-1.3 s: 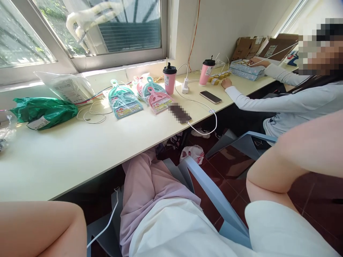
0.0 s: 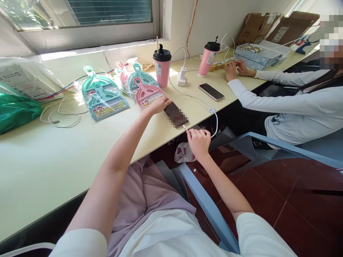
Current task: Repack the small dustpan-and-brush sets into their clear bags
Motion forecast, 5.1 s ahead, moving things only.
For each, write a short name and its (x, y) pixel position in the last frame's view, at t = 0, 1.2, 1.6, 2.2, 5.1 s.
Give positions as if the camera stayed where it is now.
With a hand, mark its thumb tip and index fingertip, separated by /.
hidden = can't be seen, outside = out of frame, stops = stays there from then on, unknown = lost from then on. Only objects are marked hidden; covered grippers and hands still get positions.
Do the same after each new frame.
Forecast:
left hand: (171, 101)/(170, 104) (121, 103)/(125, 100) (117, 102)/(123, 101) (121, 104)/(126, 104) (123, 106)/(128, 107)
right hand: (188, 132)/(189, 134) (191, 72)/(193, 66) unknown

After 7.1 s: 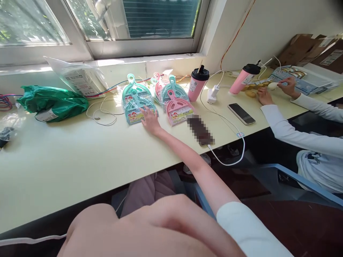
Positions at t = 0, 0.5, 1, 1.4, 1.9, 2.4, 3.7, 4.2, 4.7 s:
teal dustpan: (139, 109) (139, 109) (139, 109) (141, 109) (134, 120) (125, 116) (123, 120) (128, 112) (119, 110)
small teal brush: (138, 106) (138, 106) (138, 106) (140, 107) (133, 117) (125, 114) (124, 119) (130, 109) (122, 108)
yellow printed label card: (138, 116) (138, 116) (138, 116) (136, 116) (130, 127) (123, 125) (128, 125) (140, 147) (140, 147)
clear plastic bag: (139, 110) (139, 110) (139, 110) (141, 111) (135, 121) (125, 118) (114, 119) (66, 121) (74, 131)
right hand: (144, 119)/(139, 109) (143, 113)/(134, 105) (140, 116)/(136, 109) (138, 119)/(139, 118) (132, 130)/(128, 127) (128, 130)/(125, 130) (134, 120)/(137, 119) (139, 116)/(143, 115) (137, 133)/(136, 125)

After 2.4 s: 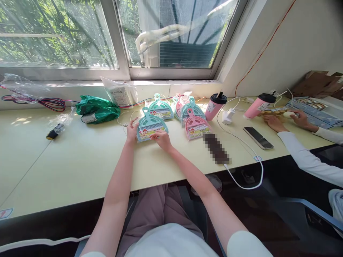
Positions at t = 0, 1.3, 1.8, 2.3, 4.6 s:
teal dustpan: (151, 126) (148, 129) (155, 123) (148, 120) (151, 133)
small teal brush: (150, 124) (148, 128) (155, 121) (148, 119) (177, 143)
yellow printed label card: (150, 133) (156, 134) (168, 158) stops
clear plastic bag: (151, 127) (139, 127) (110, 124) (112, 133) (112, 133)
left hand: (140, 121)/(138, 117) (125, 122)/(126, 121) (134, 118)/(131, 113) (139, 120)/(138, 116) unknown
right hand: (151, 138)/(149, 138) (158, 130)/(160, 130) (163, 127)/(166, 127) (158, 141)/(157, 134) (182, 131)/(182, 131)

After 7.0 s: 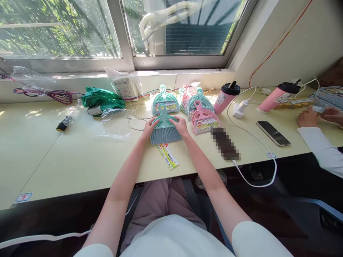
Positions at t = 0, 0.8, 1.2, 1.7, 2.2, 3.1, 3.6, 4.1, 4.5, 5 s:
teal dustpan: (165, 129) (165, 131) (166, 129) (163, 128) (160, 125) (156, 121) (154, 114) (158, 114) (164, 120) (165, 120)
small teal brush: (164, 128) (165, 130) (166, 128) (164, 126) (160, 123) (156, 120) (154, 113) (157, 113) (163, 117) (164, 117)
yellow printed label card: (168, 156) (168, 156) (168, 156) (168, 156) (168, 156) (184, 139) (173, 115) (169, 113) (162, 127) (166, 127)
left hand: (160, 120)/(162, 119) (162, 122)/(161, 123) (161, 121)/(162, 121) (156, 120)/(158, 118) (156, 120)/(156, 122) (149, 118)/(149, 120) (153, 118)/(147, 115) (157, 121)/(152, 116) (156, 118)/(158, 118) (163, 126)/(161, 119)
right hand: (169, 119)/(169, 117) (168, 119)/(169, 118) (170, 118)/(170, 117) (153, 106)/(155, 102) (159, 104)/(163, 93) (183, 138)/(188, 126) (171, 119)/(172, 115) (169, 118)/(167, 120) (168, 122)/(165, 121) (171, 120)/(170, 122)

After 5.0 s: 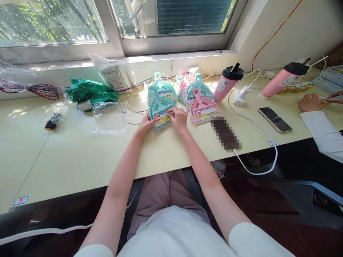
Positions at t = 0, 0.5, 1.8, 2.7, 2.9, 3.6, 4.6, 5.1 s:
teal dustpan: (162, 112) (158, 107) (157, 113) (152, 118) (150, 122) (163, 103) (170, 103) (147, 117)
small teal brush: (161, 109) (157, 105) (155, 110) (151, 117) (148, 121) (161, 101) (169, 101) (146, 116)
yellow printed label card: (163, 121) (163, 115) (164, 116) (158, 121) (154, 124) (167, 112) (172, 112) (156, 122)
clear plastic bag: (108, 119) (108, 119) (124, 110) (123, 100) (126, 108) (161, 102) (170, 105) (149, 119)
left hand: (160, 119)/(158, 111) (157, 118)/(152, 109) (140, 116)/(143, 112) (131, 108)/(132, 109) (141, 109)/(143, 109) (156, 116)/(155, 107) (164, 124)/(160, 108) unknown
right hand: (168, 113)/(167, 114) (169, 113)/(179, 108) (162, 117)/(164, 115) (156, 121)/(158, 119) (152, 125)/(154, 122) (165, 114)/(167, 111) (175, 110)/(177, 106) (158, 118)/(159, 116)

